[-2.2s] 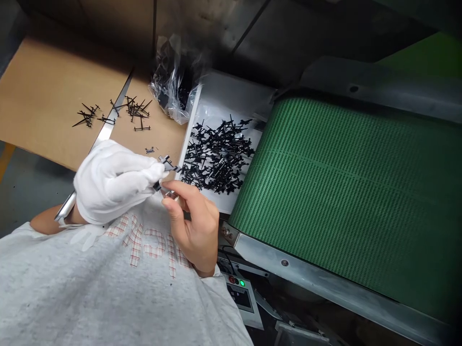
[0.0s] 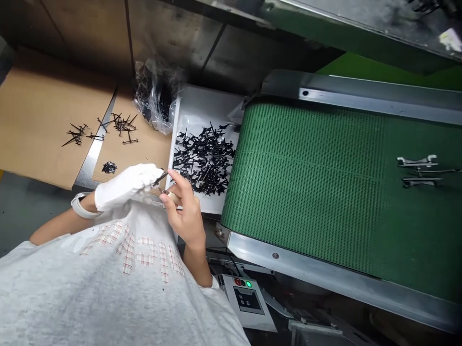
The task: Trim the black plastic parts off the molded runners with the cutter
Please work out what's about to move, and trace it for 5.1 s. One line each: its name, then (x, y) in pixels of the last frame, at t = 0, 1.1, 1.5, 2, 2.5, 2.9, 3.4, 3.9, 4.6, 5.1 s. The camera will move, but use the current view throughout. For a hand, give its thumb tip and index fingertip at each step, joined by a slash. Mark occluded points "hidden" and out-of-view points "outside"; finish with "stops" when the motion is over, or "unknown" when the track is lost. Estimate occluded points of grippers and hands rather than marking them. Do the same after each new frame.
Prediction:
metal cutter knife: (167, 192) (164, 200) (166, 200) (180, 212) (184, 206) (195, 207) (167, 209) stops
small black plastic part: (160, 179) (158, 199) (158, 199) (149, 183) (155, 204) (159, 198) (159, 198) (158, 204) stops
left hand: (159, 181)/(149, 186) (160, 188)/(140, 204) (160, 186)/(144, 205) (160, 186)/(153, 191) (163, 193)/(152, 197) (153, 186)/(150, 217) (154, 205)/(138, 218) (152, 210)/(136, 221) (154, 203)/(139, 217) (156, 206)/(135, 213)
right hand: (162, 194)/(165, 169) (158, 207)/(150, 174) (159, 208)/(150, 175) (168, 211)/(157, 182) (160, 198)/(153, 195) (166, 194)/(158, 195) (163, 221)/(164, 176) (156, 221)/(151, 182) (159, 222)/(156, 184) (158, 220)/(151, 187)

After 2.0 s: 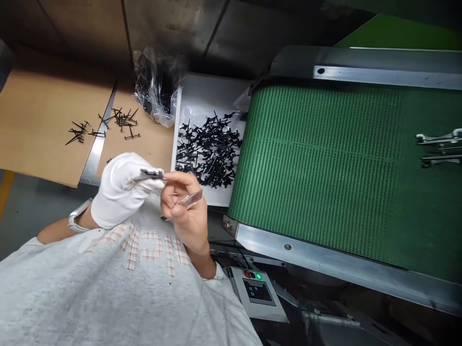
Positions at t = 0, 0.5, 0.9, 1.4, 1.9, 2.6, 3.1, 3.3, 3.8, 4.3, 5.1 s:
metal cutter knife: (184, 204) (188, 198) (200, 198) (170, 201) (168, 204) (171, 206) (171, 202) (171, 201) (169, 197) (192, 198) (179, 203)
small black plastic part: (150, 175) (157, 196) (160, 191) (162, 190) (161, 196) (163, 197) (163, 195) (163, 195) (160, 195) (164, 193) (163, 190)
left hand: (163, 179)/(156, 184) (166, 185)/(155, 190) (155, 179)/(154, 210) (157, 198)/(141, 212) (156, 203)/(139, 214) (157, 196)/(142, 210) (159, 198)/(138, 207) (158, 198)/(136, 208) (155, 198)/(139, 208) (159, 197)/(137, 205) (158, 197)/(142, 204)
right hand: (171, 203)/(160, 175) (163, 190)/(155, 188) (168, 186)/(161, 188) (166, 213)/(165, 166) (159, 214)/(152, 174) (162, 215)/(158, 175) (161, 212)/(152, 179) (161, 211)/(153, 179) (160, 206)/(151, 178) (170, 212)/(159, 180) (178, 213)/(159, 168)

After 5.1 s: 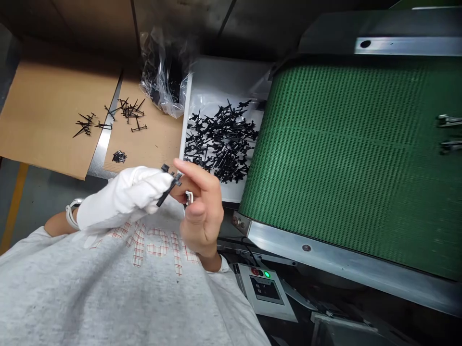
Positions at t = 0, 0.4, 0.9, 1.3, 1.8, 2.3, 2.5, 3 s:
metal cutter knife: (188, 198) (176, 198) (178, 195) (199, 194) (201, 198) (203, 190) (193, 190) (177, 194)
left hand: (165, 191)/(147, 198) (168, 184)/(145, 200) (165, 189)/(140, 204) (168, 182)/(143, 201) (162, 182)/(144, 206) unknown
right hand: (187, 209)/(167, 160) (169, 210)/(169, 164) (169, 209)/(166, 173) (182, 205)/(173, 172) (175, 199)/(169, 183) (178, 187)/(170, 183) (192, 212)/(169, 161) (172, 202)/(173, 163)

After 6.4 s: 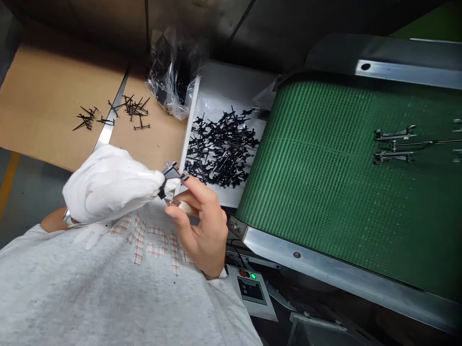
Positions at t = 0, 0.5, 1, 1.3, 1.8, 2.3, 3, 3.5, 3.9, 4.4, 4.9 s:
metal cutter knife: (177, 203) (177, 204) (195, 182) (211, 176) (196, 180) (226, 195) (206, 181) (202, 192) (205, 207) (215, 186) (190, 203)
small black plastic part: hidden hidden (129, 139) (119, 154) (121, 157) hidden hidden hidden hidden hidden hidden
black molded runner with parts: hidden hidden hidden hidden hidden (212, 174) (157, 196) (151, 203) (148, 205) (147, 199) (146, 195)
right hand: (163, 209)/(172, 173) (162, 210)/(172, 173) (188, 187)/(191, 165) (202, 170)/(206, 167) (187, 175)/(190, 173) (220, 175)/(215, 177) (206, 186)/(185, 151) (198, 197)/(172, 160) (203, 214)/(197, 164) (207, 194)/(199, 154) (179, 218)/(170, 187)

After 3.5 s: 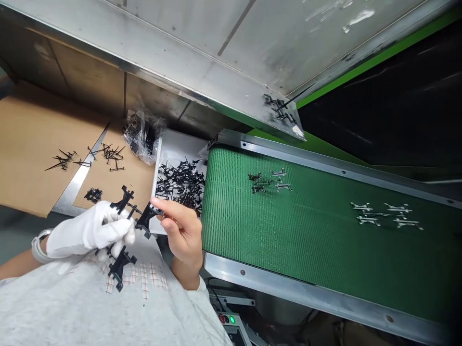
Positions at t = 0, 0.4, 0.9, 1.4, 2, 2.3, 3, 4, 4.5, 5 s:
metal cutter knife: (162, 217) (162, 225) (169, 214) (156, 227) (158, 229) (160, 227) (160, 222) (142, 232) (148, 228) (150, 222)
black molded runner with parts: (127, 232) (125, 233) (124, 228) (123, 225) (125, 226) (125, 227) (126, 222) (126, 211) (126, 216) (128, 217)
left hand: (136, 225)/(122, 244) (131, 228)/(116, 245) (132, 223)/(117, 242) (135, 217)/(121, 236) (133, 219)/(121, 237) (137, 222)/(121, 240) (142, 211)/(135, 229) (141, 204)/(122, 219) (136, 209)/(119, 223) (141, 206)/(124, 224)
right hand: (160, 221)/(144, 198) (162, 231)/(157, 200) (165, 219)/(160, 194) (149, 238)/(142, 217) (150, 241)/(144, 221) (150, 232)/(153, 215) (148, 235)/(150, 213) (137, 247)/(133, 225) (140, 240)/(138, 222) (146, 236)/(140, 220)

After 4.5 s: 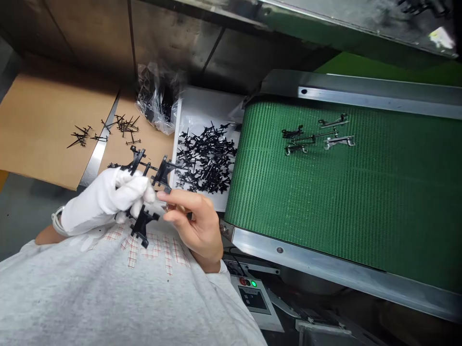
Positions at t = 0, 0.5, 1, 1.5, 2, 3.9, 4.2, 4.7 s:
metal cutter knife: (167, 205) (169, 198) (161, 215) (160, 213) (160, 216) (183, 179) (181, 180) (182, 186)
black molded runner with parts: (142, 191) (144, 193) (141, 172) (141, 173) (140, 173) (143, 183) (141, 182) (143, 193)
left hand: (152, 183)/(136, 198) (157, 180)/(141, 199) (152, 161)/(146, 180) (155, 163)/(142, 182) (151, 158)/(146, 180) (153, 179)/(155, 191) (152, 173)/(147, 198) (151, 183)/(146, 213)
right hand: (158, 218)/(153, 198) (164, 214)/(156, 196) (155, 237)/(149, 212) (152, 230)/(149, 211) (156, 237)/(148, 217) (161, 177)/(156, 184) (178, 193)/(162, 165) (179, 193)/(163, 167)

